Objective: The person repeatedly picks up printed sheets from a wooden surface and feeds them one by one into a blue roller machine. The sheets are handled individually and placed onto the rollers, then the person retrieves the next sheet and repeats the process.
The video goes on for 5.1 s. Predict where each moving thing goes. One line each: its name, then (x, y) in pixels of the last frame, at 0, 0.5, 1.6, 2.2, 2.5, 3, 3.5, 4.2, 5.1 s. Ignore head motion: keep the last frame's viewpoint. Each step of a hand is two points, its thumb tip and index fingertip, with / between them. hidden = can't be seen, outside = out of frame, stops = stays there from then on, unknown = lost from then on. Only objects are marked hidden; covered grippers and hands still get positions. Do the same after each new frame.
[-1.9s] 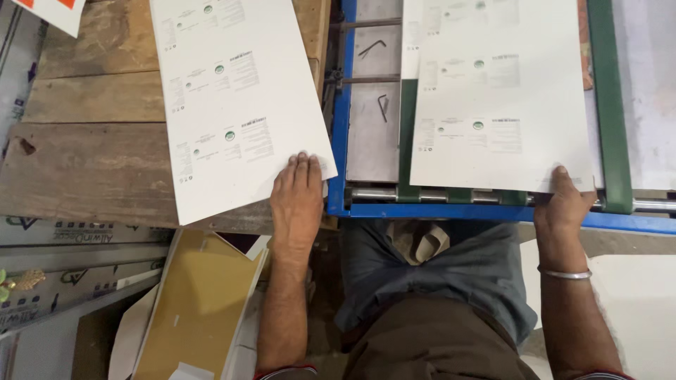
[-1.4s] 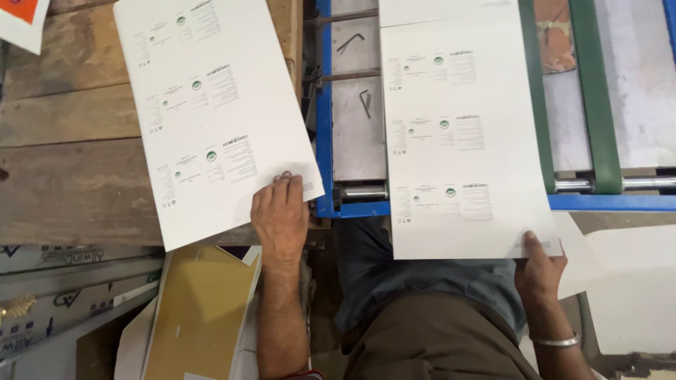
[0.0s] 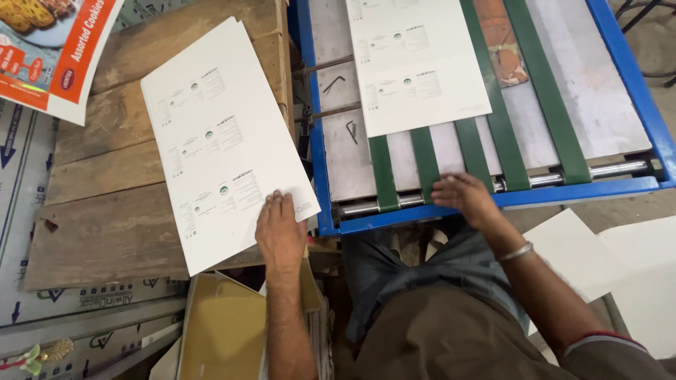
white printed sheet: (222, 139) (293, 145) (429, 92) (414, 45) (414, 45) (414, 45) (414, 45) hidden hidden
white printed sheet: hidden (187, 156) (187, 156) (228, 134) (299, 126) (440, 90) (430, 115) (377, 34) (377, 34)
white printed sheet: hidden hidden hidden hidden (196, 121) (196, 121) (196, 121) (209, 131) (423, 80)
left hand: (301, 217)/(288, 196) (385, 220)/(372, 192) (304, 214)/(296, 194) (289, 210)/(285, 185) (390, 215)/(371, 187) (298, 209)/(296, 191) (309, 215)/(300, 196) (294, 227)/(285, 203) (297, 207)/(294, 189)
right hand: (450, 177)/(441, 174) (388, 197)/(376, 189) (497, 160)/(499, 159) (424, 183)/(411, 178) (408, 193)/(407, 179) (528, 167)/(534, 157) (512, 212)/(515, 203) (467, 171)/(461, 167) (509, 144)/(515, 134)

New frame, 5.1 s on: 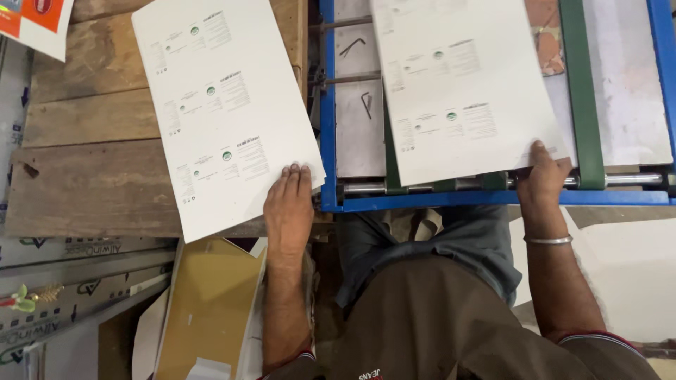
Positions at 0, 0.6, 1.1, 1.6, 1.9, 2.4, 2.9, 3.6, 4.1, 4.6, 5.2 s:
white printed sheet: (463, 65) (465, 117) (466, 71) (467, 36) (467, 36) (467, 36) hidden hidden hidden hidden hidden
white printed sheet: (224, 103) (224, 103) (224, 103) (234, 104) (313, 108) (479, 62) (461, 110) (461, 53) (465, 17) (465, 17) hidden
white printed sheet: hidden hidden hidden hidden (237, 84) (237, 84) (237, 84) (237, 84) (269, 96) (414, 79) (459, 102)
left hand: (304, 188)/(303, 168) (305, 193)/(300, 172) (304, 194)/(300, 177) (292, 185)/(291, 161) (410, 211)/(399, 179) (300, 186)/(299, 166) (312, 192)/(307, 176) (309, 187)/(304, 172) (351, 195)/(348, 167) (314, 185)/(300, 159) (306, 186)/(306, 168)
right hand: (535, 144)/(542, 134) (519, 220)/(520, 211) (509, 162)/(504, 158) (464, 180)/(452, 173) (405, 188)/(398, 178) (541, 144)/(554, 134) (524, 213)/(525, 205) (505, 148)/(495, 148) (418, 190)/(403, 180) (523, 145)/(524, 131) (525, 207)/(525, 200)

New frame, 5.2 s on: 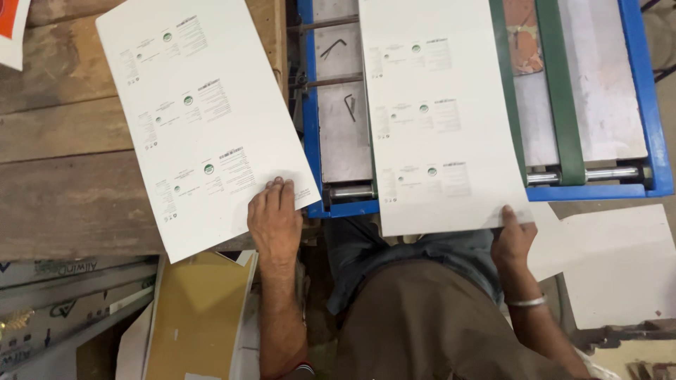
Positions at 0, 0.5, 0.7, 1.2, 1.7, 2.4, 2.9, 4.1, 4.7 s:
white printed sheet: (440, 111) (443, 82) (442, 63) (452, 19) (452, 19) (452, 19) hidden hidden hidden
white printed sheet: (203, 111) (203, 111) (203, 111) (230, 117) (420, 64) (438, 120) (439, 70) hidden outside
white printed sheet: hidden hidden hidden (202, 109) (202, 109) (202, 109) (202, 109) (426, 78) (455, 115)
left hand: (289, 199)/(288, 181) (289, 201)/(284, 184) (290, 205)/(285, 185) (313, 202)/(310, 173) (302, 191)/(288, 166) (285, 201)/(285, 181) (287, 201)/(284, 178) (289, 193)/(281, 172) (288, 198)/(289, 181)
right hand: (508, 207)/(507, 199) (496, 163)/(498, 156) (486, 156)/(476, 155) (418, 188)/(403, 177) (494, 148)/(500, 139) (499, 214)/(503, 204) (491, 160)/(486, 156) (522, 148)/(524, 135) (514, 215)/(514, 204)

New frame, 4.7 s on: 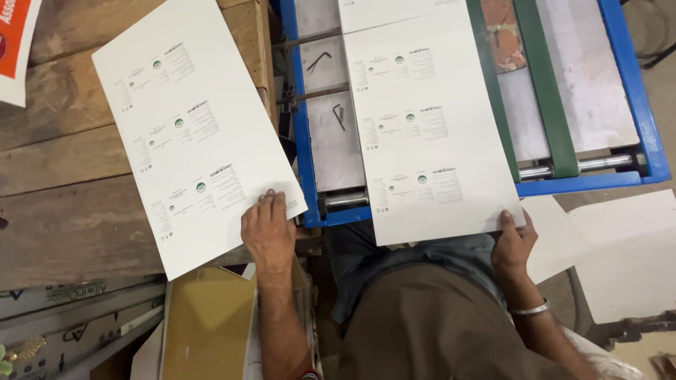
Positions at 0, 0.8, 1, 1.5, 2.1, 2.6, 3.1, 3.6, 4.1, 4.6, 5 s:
white printed sheet: (428, 121) (423, 50) (423, 50) (423, 50) (423, 50) (423, 50) hidden hidden hidden hidden hidden
white printed sheet: (194, 129) (197, 129) (205, 133) (348, 97) (431, 116) (424, 99) (411, 50) (411, 50) (411, 50) hidden hidden
white printed sheet: hidden hidden hidden (192, 130) (192, 130) (192, 130) (194, 131) (290, 125) (420, 87) (425, 124) (426, 91)
left hand: (281, 210)/(280, 193) (279, 222)/(272, 195) (273, 211)/(267, 185) (328, 209)/(304, 185) (285, 208)/(280, 190) (283, 210)/(281, 190) (276, 212)/(270, 187) (385, 216)/(368, 187) (280, 196)/(275, 180) (278, 202)/(275, 182) (277, 200)/(273, 177)
right hand: (506, 213)/(506, 202) (479, 166)/(472, 160) (441, 184)/(431, 173) (457, 159)/(454, 153) (502, 206)/(502, 199) (490, 181)/(493, 172) (461, 172)/(453, 168) (406, 184)/(398, 175) (516, 154)/(526, 135) (505, 211)/(506, 202) (497, 152)/(503, 142)

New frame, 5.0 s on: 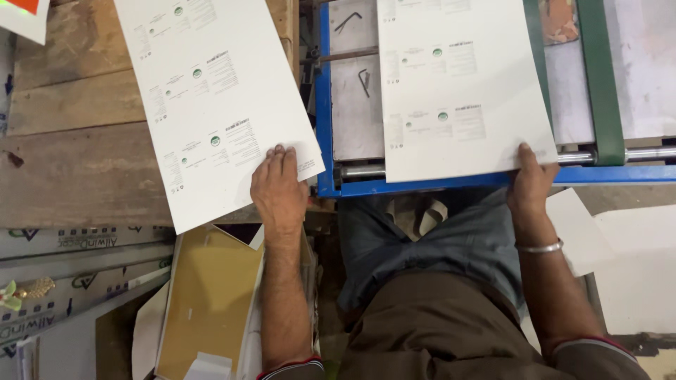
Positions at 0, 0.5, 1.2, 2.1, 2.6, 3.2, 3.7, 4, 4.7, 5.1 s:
white printed sheet: (461, 63) (431, 47) (431, 47) hidden hidden hidden hidden hidden hidden hidden
white printed sheet: (213, 84) (198, 108) (358, 94) (475, 81) (464, 16) (464, 16) (464, 16) (464, 16) hidden hidden
white printed sheet: hidden hidden (211, 89) (211, 89) (211, 89) (307, 89) (459, 51) (470, 90) (460, 52) (451, 9)
left hand: (292, 173)/(289, 148) (293, 180)/(285, 150) (329, 170)/(305, 144) (296, 174)/(291, 149) (296, 174)/(290, 153) (405, 195)/(400, 162) (292, 160)/(288, 139) (295, 167)/(294, 149) (295, 171)/(292, 147) (286, 164)/(280, 140)
right hand: (524, 143)/(531, 133) (487, 167)/(476, 161) (487, 137)/(487, 121) (529, 184)/(530, 177) (515, 143)/(504, 139) (410, 179)/(397, 164) (538, 129)/(553, 116) (536, 190)/(537, 179) (520, 146)/(514, 141) (487, 165)/(473, 158)

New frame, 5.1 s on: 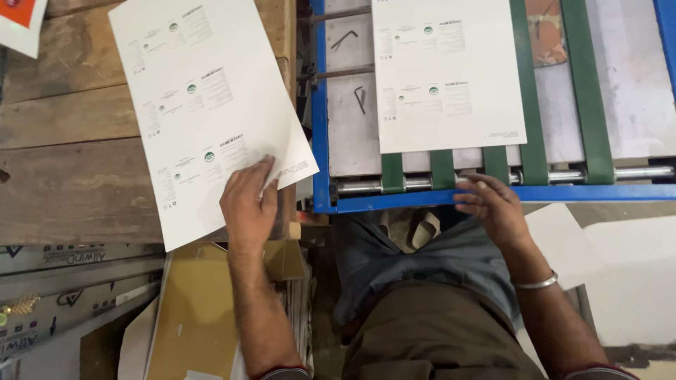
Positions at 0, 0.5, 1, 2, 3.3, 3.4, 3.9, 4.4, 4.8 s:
white printed sheet: (209, 103) (308, 120) (475, 77) (454, 71) (377, 28) (377, 28) (377, 28) hidden hidden
white printed sheet: hidden (209, 103) (209, 103) (209, 103) (467, 90) (465, 101) (458, 108) (440, 53) (440, 53)
white printed sheet: hidden hidden hidden hidden (208, 103) (208, 103) (208, 103) (207, 109) (289, 108)
left hand: (281, 183)/(275, 159) (389, 213)/(373, 180) (287, 183)/(286, 162) (294, 197)/(291, 169) (289, 181)/(287, 165) (292, 186)/(289, 168) (290, 189)/(289, 167) (282, 199)/(282, 170) (388, 211)/(380, 175)
right hand: (481, 183)/(467, 175) (439, 176)/(431, 171) (551, 163)/(558, 149) (513, 167)/(499, 165) (540, 179)/(550, 163) (534, 198)/(538, 187) (516, 212)/(508, 223) (503, 174)/(492, 171) (413, 202)/(396, 184)

